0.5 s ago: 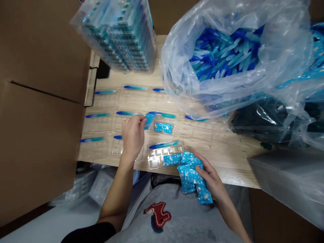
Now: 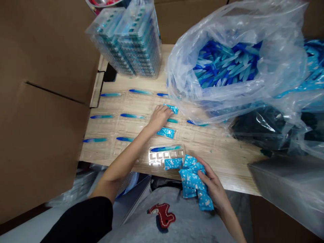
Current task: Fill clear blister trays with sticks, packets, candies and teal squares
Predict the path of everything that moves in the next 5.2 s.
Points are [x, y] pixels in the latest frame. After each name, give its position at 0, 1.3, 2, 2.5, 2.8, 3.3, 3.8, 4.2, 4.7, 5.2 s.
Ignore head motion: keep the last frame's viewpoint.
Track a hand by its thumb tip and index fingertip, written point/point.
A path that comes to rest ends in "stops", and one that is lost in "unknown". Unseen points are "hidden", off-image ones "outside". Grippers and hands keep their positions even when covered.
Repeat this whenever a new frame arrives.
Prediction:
bunch of blue patterned packets: [196, 182] [192, 185] [191, 186] [190, 182] [189, 184] [182, 189] [182, 191] [182, 187] [182, 183] [182, 188]
blue patterned packet: hidden hidden [132, 123] [136, 128] stops
blue patterned packet: hidden hidden hidden hidden hidden [166, 166] [125, 153] [122, 156] stops
blue patterned packet: hidden hidden hidden hidden hidden [160, 171] [120, 157] [90, 151] [85, 154] [85, 154]
blue patterned packet: hidden hidden hidden hidden hidden hidden hidden hidden [165, 170] [100, 101]
left hand: [172, 111]/[173, 112] [135, 103]/[132, 94] [128, 121]/[130, 120] [142, 135]/[145, 134] [181, 173]/[181, 164] [164, 167]/[165, 172] [118, 159]/[120, 158] [82, 153]/[88, 149] [172, 174]/[173, 167] [98, 98]/[97, 94]
right hand: [198, 169]/[194, 157] [189, 173]/[190, 155] [187, 172]/[188, 155] [187, 168]/[187, 154] [183, 173]/[188, 157] [180, 173]/[179, 171] [177, 171]/[177, 166] [178, 169]/[178, 164] [176, 166]/[182, 159] [178, 172]/[179, 164]

